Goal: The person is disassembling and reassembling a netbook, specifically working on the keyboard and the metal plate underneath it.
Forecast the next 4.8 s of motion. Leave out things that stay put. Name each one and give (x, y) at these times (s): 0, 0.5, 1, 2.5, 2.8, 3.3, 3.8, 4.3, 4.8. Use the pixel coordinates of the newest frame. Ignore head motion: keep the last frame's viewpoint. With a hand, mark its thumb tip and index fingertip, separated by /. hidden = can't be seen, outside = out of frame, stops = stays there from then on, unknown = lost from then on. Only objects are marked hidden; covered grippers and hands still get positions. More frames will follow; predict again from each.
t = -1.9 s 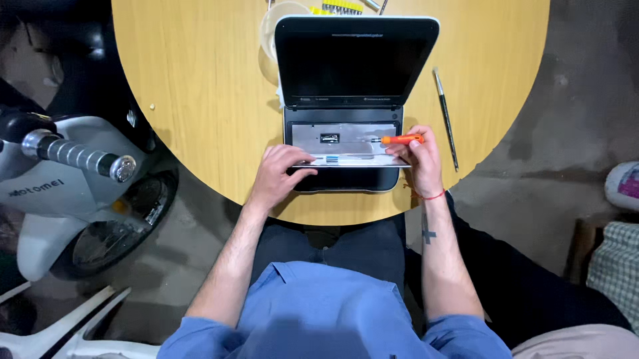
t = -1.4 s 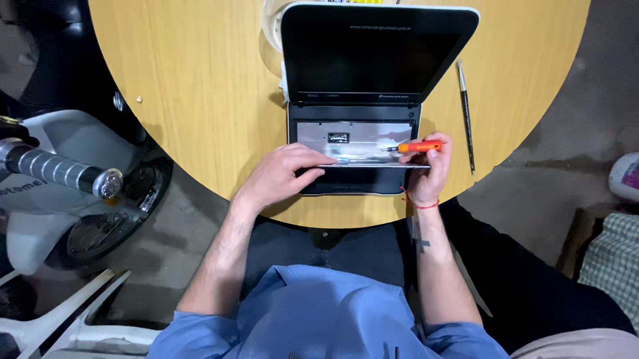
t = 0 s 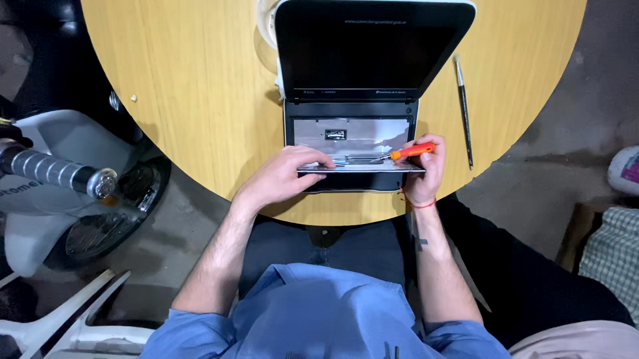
orange-handled screwdriver: (405, 154) (399, 149) (399, 152) (385, 129) (378, 128) (379, 127) (377, 125) stops
left hand: (323, 178)/(333, 170) (325, 176)/(335, 164) (325, 175)/(335, 168) (329, 197)/(334, 159) (327, 189)/(334, 154) (328, 187)/(337, 157) (330, 185)/(341, 159) (330, 190)/(335, 155) (329, 189)/(333, 155)
right hand: (425, 152)/(423, 141) (419, 147)/(411, 135) (420, 149)/(410, 139) (399, 131)/(394, 115) (391, 126)/(386, 114) (392, 123)/(385, 114) (389, 122)/(382, 114) (386, 118)/(379, 112) (381, 117)/(378, 113)

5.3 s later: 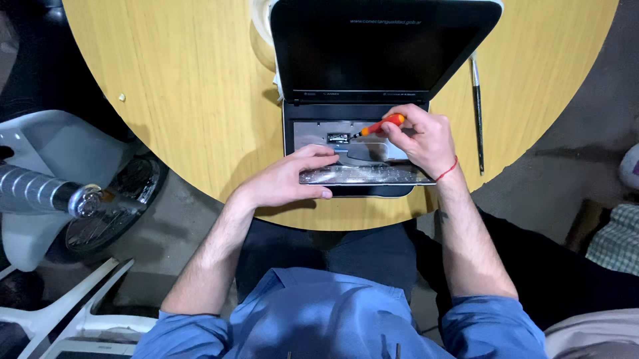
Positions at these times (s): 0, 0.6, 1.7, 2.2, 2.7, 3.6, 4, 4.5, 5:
orange-handled screwdriver: (379, 126) (379, 125) (384, 128) (366, 121) (364, 120) (427, 145) (419, 147) (418, 142) (418, 150)
netbook keyboard with silver backing and ribbon cable: (364, 176) (364, 175) (364, 177) (364, 177) (364, 177) (365, 172) (358, 170) (356, 166) (355, 172)
left hand: (330, 201)/(336, 162) (328, 200)/(335, 160) (331, 202)/(336, 160) (331, 203)/(336, 161) (331, 203)/(336, 161) (332, 193)/(338, 160) (321, 160)/(338, 158) (334, 159)/(347, 158) (336, 160)/(345, 168)
right hand: (385, 121)/(385, 117) (385, 119)/(384, 116) (389, 126)/(391, 117) (383, 114)/(371, 108) (377, 115)/(370, 108) (461, 142)/(443, 131) (447, 153)/(436, 143) (448, 145)/(438, 138) (441, 153)/(434, 145)

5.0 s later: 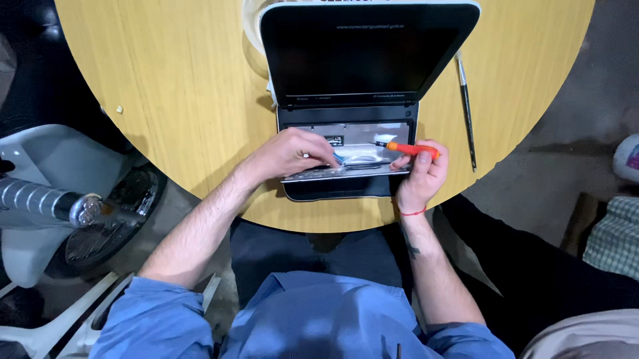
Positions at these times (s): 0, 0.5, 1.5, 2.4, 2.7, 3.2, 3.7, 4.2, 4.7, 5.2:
left hand: (328, 161)/(337, 168) (329, 155)/(336, 155) (325, 165)/(329, 157) (329, 158)/(332, 153) (329, 152)/(332, 149) (329, 155)/(329, 149) (331, 157)/(329, 149) (333, 162)/(330, 153) (332, 162)/(327, 154) (331, 160)/(330, 150)

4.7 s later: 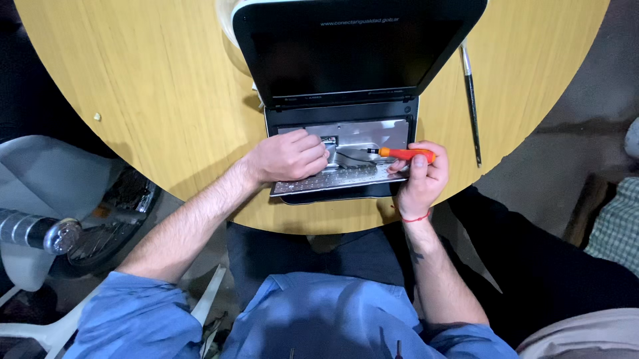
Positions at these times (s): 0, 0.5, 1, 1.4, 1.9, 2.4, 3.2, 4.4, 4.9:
left hand: (326, 167)/(321, 158) (324, 166)/(324, 155) (320, 166)/(319, 157) (319, 165)/(321, 156) (316, 164)/(323, 155) (330, 151)/(333, 142) (325, 150)/(332, 151) (320, 152)/(328, 145) (322, 154)/(322, 155)

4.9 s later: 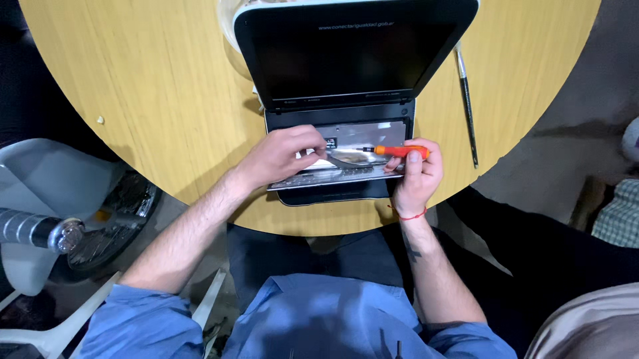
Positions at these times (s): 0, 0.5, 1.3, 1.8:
orange-handled screwdriver: (395, 151) (396, 151) (394, 144) (406, 139)
netbook keyboard with silver backing and ribbon cable: (335, 177) (336, 179) (335, 175) (352, 173)
left hand: (321, 155)/(321, 157) (319, 156)/(330, 157) (317, 155)/(329, 154) (326, 187)/(332, 171)
right hand: (417, 146)/(410, 142) (416, 148)/(411, 143) (415, 144)/(408, 137) (427, 141)/(417, 131)

